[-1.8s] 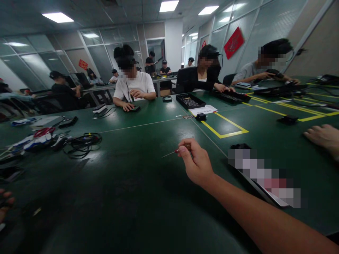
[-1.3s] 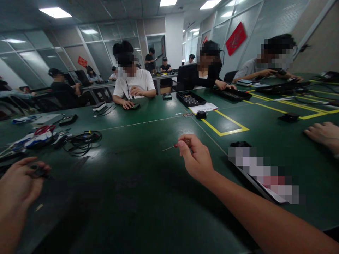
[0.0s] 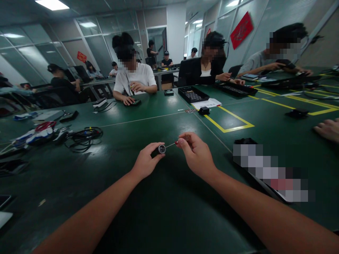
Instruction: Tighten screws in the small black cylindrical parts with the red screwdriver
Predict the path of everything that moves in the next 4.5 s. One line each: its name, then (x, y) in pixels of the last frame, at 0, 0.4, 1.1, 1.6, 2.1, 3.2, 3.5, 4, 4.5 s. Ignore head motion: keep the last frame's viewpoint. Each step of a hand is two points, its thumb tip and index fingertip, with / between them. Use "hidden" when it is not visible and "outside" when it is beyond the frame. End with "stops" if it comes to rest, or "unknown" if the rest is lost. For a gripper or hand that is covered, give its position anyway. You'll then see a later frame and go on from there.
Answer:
right hand: (179, 139)/(177, 139) (178, 141)/(176, 140) (179, 140)/(175, 144) (187, 132)/(184, 138) (185, 135)/(181, 139) (180, 138)/(178, 142) (181, 138)/(177, 144) (187, 133)/(185, 140) (186, 134)/(183, 138)

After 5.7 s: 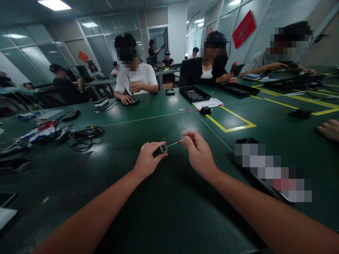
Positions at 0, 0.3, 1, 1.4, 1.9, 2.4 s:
small round connector insert: hidden hidden (166, 149) (169, 151) (172, 155) (171, 159)

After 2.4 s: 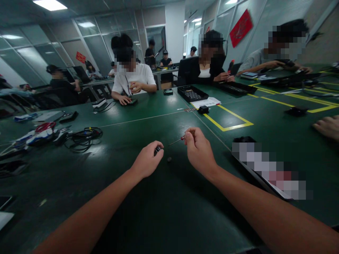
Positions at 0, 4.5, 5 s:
right hand: (187, 132)/(185, 136) (181, 135)/(179, 140) (180, 137)/(179, 136)

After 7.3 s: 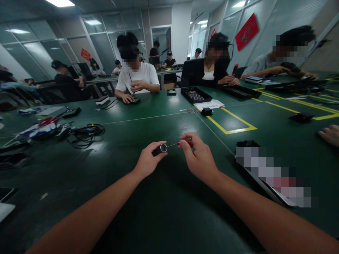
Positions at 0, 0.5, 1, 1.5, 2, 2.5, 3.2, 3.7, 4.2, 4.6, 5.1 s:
red screwdriver: (179, 144) (178, 145) (178, 144) (179, 145) (180, 144) (180, 142) (184, 141) (183, 143) (184, 140) (189, 134) (186, 137)
black cylindrical connector: (160, 149) (160, 149) (161, 149) (162, 151) (162, 150) (162, 150) (161, 150) (162, 150) (157, 144) (166, 152) (137, 150)
small round connector insert: hidden hidden hidden hidden hidden hidden hidden (168, 150) (178, 150) (178, 150) hidden
left hand: (165, 153)/(167, 143) (165, 153)/(166, 142) (166, 154)/(167, 143) (166, 155)/(168, 144) (166, 155)/(168, 144) (166, 154)/(168, 144) (166, 154)/(168, 143) (167, 155)/(168, 143) (161, 147)/(161, 140) (174, 155)/(172, 153) (178, 150)/(177, 150)
right hand: (181, 141)/(180, 140) (180, 142)/(178, 141) (182, 140)/(178, 142) (184, 137)/(179, 143) (185, 137)/(180, 139) (185, 137)/(182, 137) (190, 133)/(187, 138) (187, 137)/(185, 140) (189, 135)/(186, 138) (197, 131)/(193, 132) (195, 133)/(191, 134)

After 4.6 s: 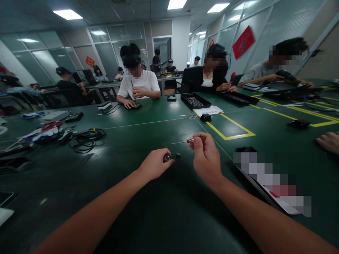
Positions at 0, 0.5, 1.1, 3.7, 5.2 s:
red screwdriver: (188, 140) (186, 143) (183, 146) (179, 149) (176, 150)
black cylindrical connector: (166, 157) (138, 155) (103, 152) hidden hidden
black cylindrical connector: hidden hidden hidden (29, 173) (160, 156)
left hand: (173, 160)/(171, 158) (178, 155)/(177, 155) (111, 143)/(113, 141) (36, 171)/(33, 165) (162, 160)/(165, 151)
right hand: (196, 138)/(192, 138) (194, 139)/(190, 140) (190, 141)/(186, 143) (184, 145)/(181, 147) (177, 148)/(176, 148)

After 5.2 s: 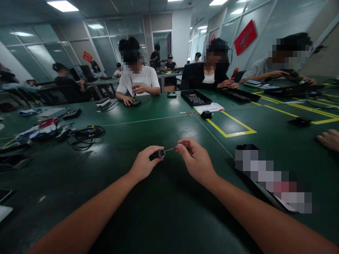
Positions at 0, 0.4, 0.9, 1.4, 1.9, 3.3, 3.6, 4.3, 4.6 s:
right hand: (177, 145)/(176, 145) (175, 151)/(172, 149) (178, 147)/(173, 151) (181, 141)/(178, 147) (180, 144)/(179, 145) (178, 146)/(174, 147) (178, 145)/(177, 150) (179, 146)/(178, 146) (180, 145)/(178, 146)

